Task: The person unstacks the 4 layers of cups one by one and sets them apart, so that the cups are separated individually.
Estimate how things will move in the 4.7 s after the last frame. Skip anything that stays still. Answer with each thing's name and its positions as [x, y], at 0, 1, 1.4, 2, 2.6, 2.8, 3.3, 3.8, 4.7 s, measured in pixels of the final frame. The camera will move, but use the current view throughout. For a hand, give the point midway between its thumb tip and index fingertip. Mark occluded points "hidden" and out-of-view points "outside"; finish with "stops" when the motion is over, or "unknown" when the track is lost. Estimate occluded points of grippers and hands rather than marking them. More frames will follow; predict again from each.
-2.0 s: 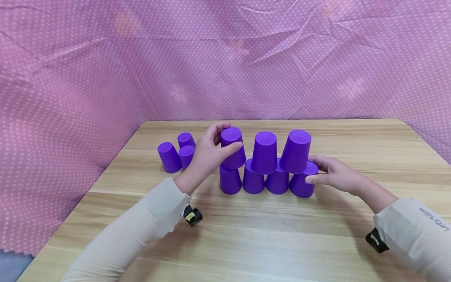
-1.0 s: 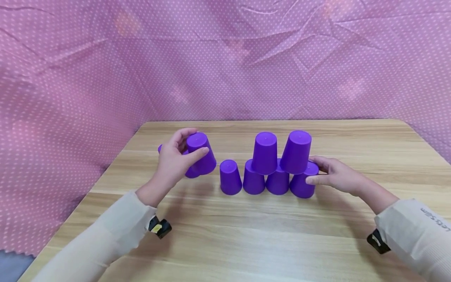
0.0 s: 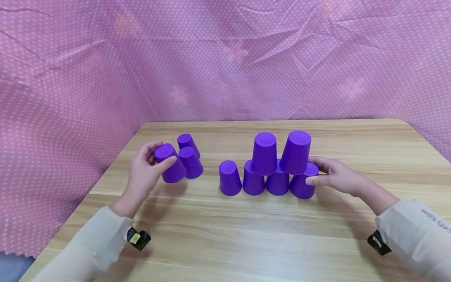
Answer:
left hand: [166, 150] [168, 153] [169, 154] [171, 155] [169, 154] [168, 148] [185, 137] [216, 139] [258, 148]

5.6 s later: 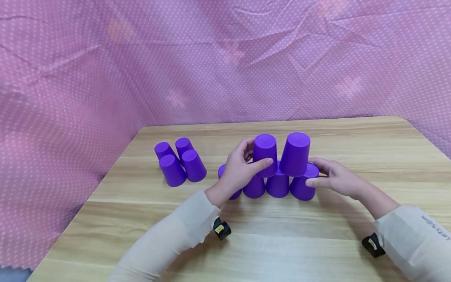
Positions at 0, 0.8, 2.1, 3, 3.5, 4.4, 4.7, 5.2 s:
purple plastic cup: [265, 155] [251, 152] [209, 157] [182, 170] [167, 179] [146, 170] [148, 170] [151, 171]
left hand: [262, 149] [247, 146] [204, 152] [178, 165] [162, 173] [141, 164] [141, 165] [146, 165]

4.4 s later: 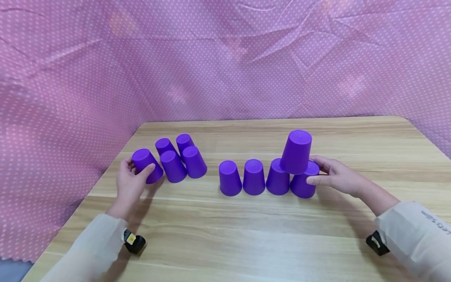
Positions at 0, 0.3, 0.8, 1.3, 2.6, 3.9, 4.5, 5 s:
left hand: [142, 160] [141, 161] [147, 161] [149, 163] [159, 141] [238, 137] [271, 141] [287, 144]

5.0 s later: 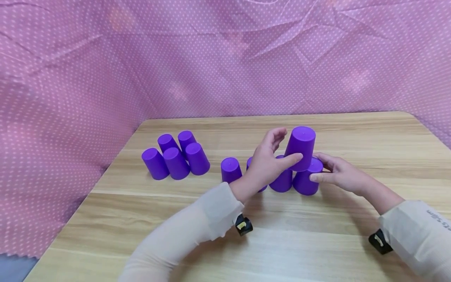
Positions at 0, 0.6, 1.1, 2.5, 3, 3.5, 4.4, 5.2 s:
purple plastic cup: [300, 148] [301, 148] [296, 146] [244, 136] [215, 133] [178, 132] [126, 151] [127, 171]
left hand: [290, 142] [297, 146] [293, 145] [240, 135] [211, 132] [175, 132] [126, 151] [123, 170]

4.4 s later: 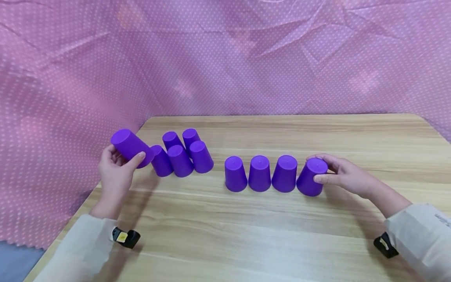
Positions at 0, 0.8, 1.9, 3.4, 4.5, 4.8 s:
purple plastic cup: [132, 148] [133, 168] [142, 174] hidden [141, 172] [141, 172]
left hand: [132, 148] [129, 166] [138, 173] [161, 146] [229, 158] [235, 160]

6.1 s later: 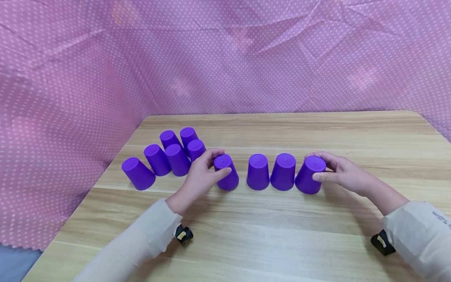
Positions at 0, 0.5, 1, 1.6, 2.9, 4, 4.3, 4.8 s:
purple plastic cup: [226, 172] [210, 175] [192, 175] [174, 177] [158, 176] [156, 178] [160, 182] [160, 182]
left hand: [224, 160] [207, 163] [189, 164] [170, 164] [151, 164] [149, 165] [147, 157] [168, 148]

